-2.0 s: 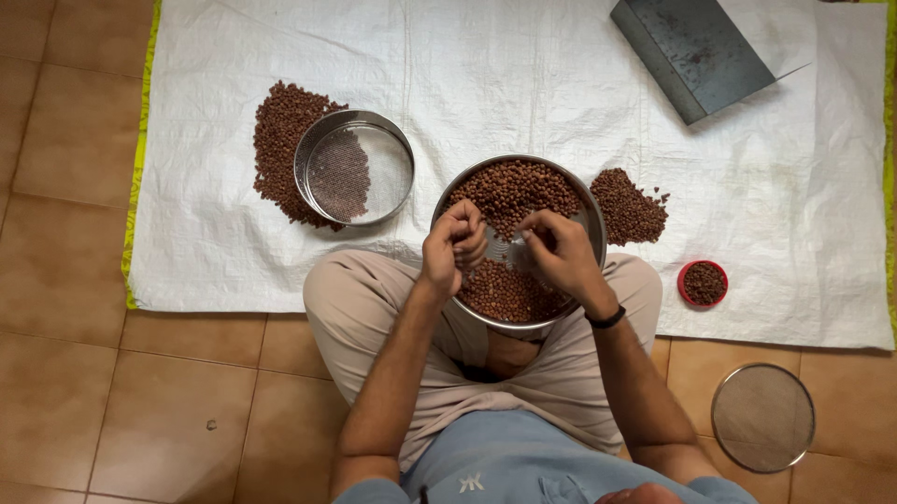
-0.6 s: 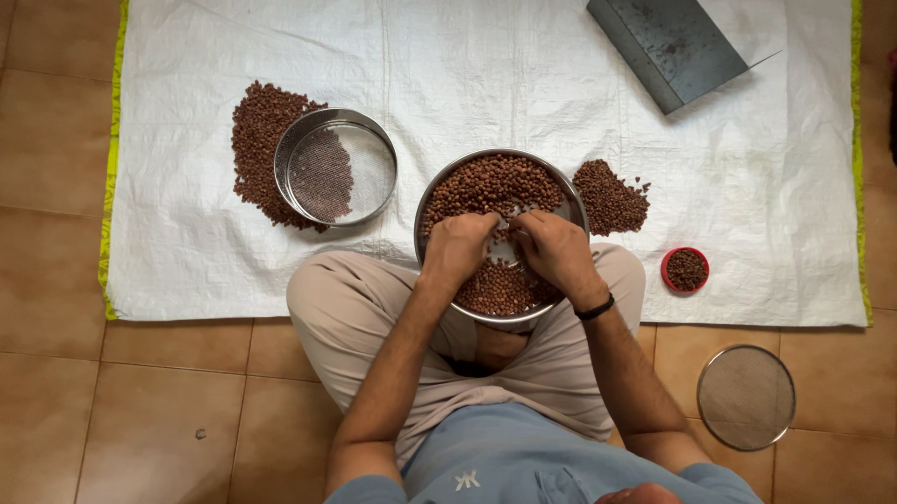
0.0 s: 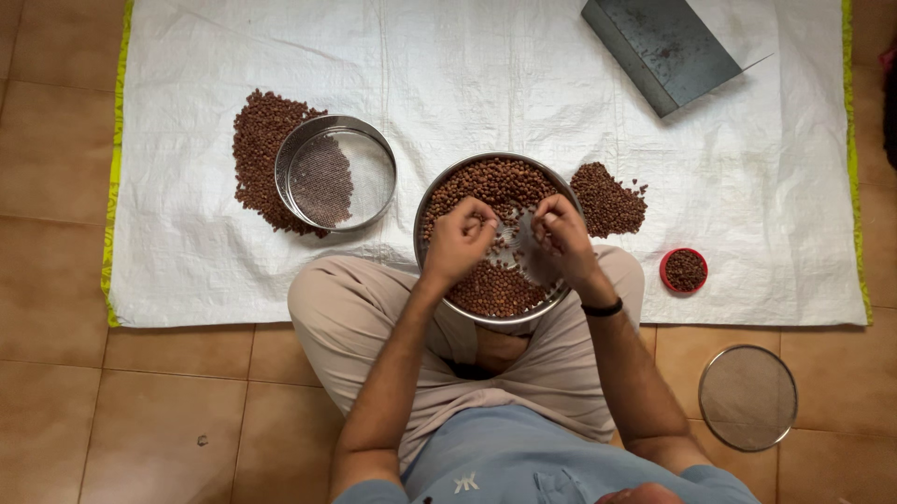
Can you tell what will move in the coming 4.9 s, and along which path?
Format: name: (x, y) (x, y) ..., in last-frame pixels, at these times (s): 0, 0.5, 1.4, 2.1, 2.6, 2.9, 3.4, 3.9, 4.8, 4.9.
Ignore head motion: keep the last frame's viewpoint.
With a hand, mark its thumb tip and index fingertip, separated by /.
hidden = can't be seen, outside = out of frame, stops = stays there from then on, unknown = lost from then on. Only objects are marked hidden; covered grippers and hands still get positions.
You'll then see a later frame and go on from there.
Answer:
left hand: (490, 221)/(490, 223) (493, 216)/(488, 221) (513, 211)/(509, 207) (498, 213)/(506, 211) (507, 222)/(508, 211) (507, 224)/(505, 213) (504, 216)/(500, 219) (505, 224)/(506, 222) (454, 201)/(460, 224) (494, 228)/(504, 256)
right hand: (541, 220)/(534, 217) (529, 220)/(522, 211) (529, 211)/(527, 208) (546, 219)/(537, 216) (529, 225)/(527, 215) (534, 218)/(532, 213) (535, 220)/(538, 214) (565, 215)/(559, 214) (541, 221)/(537, 209) (539, 230)/(537, 220)

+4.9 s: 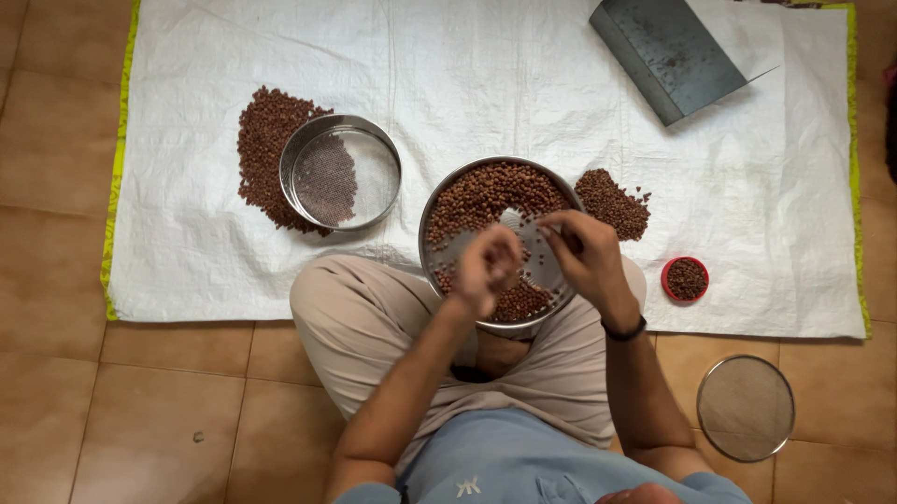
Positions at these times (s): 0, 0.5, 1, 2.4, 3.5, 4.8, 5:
small handful of brown chickpeas: hidden (540, 297) (436, 258) (385, 262) (386, 260) (395, 269) (377, 263)
left hand: (497, 230)/(507, 258) (548, 269)/(555, 299) (431, 221)/(448, 248) (366, 220)/(384, 247) (370, 225)/(389, 241) (382, 228)/(405, 269) (356, 228)/(380, 256)
right hand: (542, 232)/(540, 222) (563, 270)/(554, 256) (546, 254)/(530, 234) (479, 249)/(457, 232) (465, 265)/(451, 247) (468, 232)/(462, 228) (460, 236)/(452, 230)

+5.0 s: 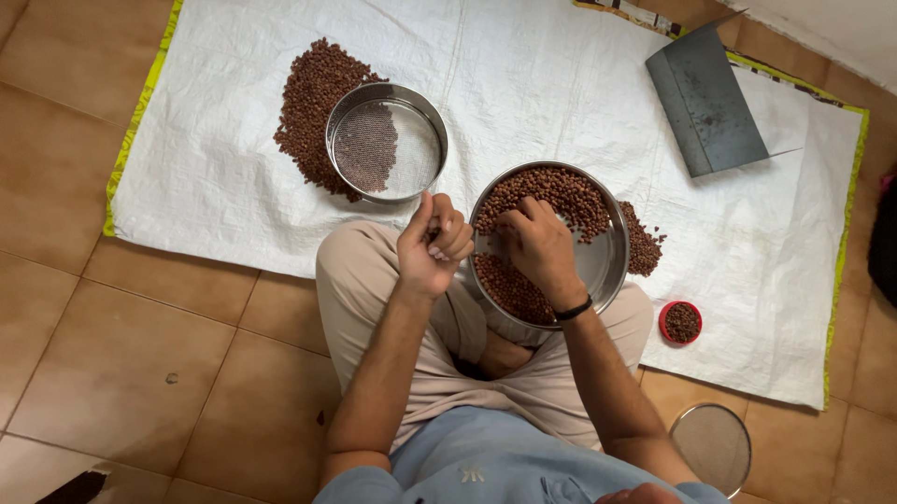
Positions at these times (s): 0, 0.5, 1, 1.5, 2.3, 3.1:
small handful of brown chickpeas: (433, 234) (447, 233) (444, 236) (457, 239) (437, 234) (447, 243)
left hand: (420, 193)/(440, 228) (437, 194)/(459, 229) (433, 196)/(455, 229) (456, 201)/(476, 231) (428, 192)/(442, 227) (439, 201)/(456, 232)
right hand: (507, 228)/(502, 221) (504, 226)/(502, 223) (496, 235)/(494, 229) (517, 242)/(509, 235) (547, 242)/(537, 220) (563, 245)/(548, 227)

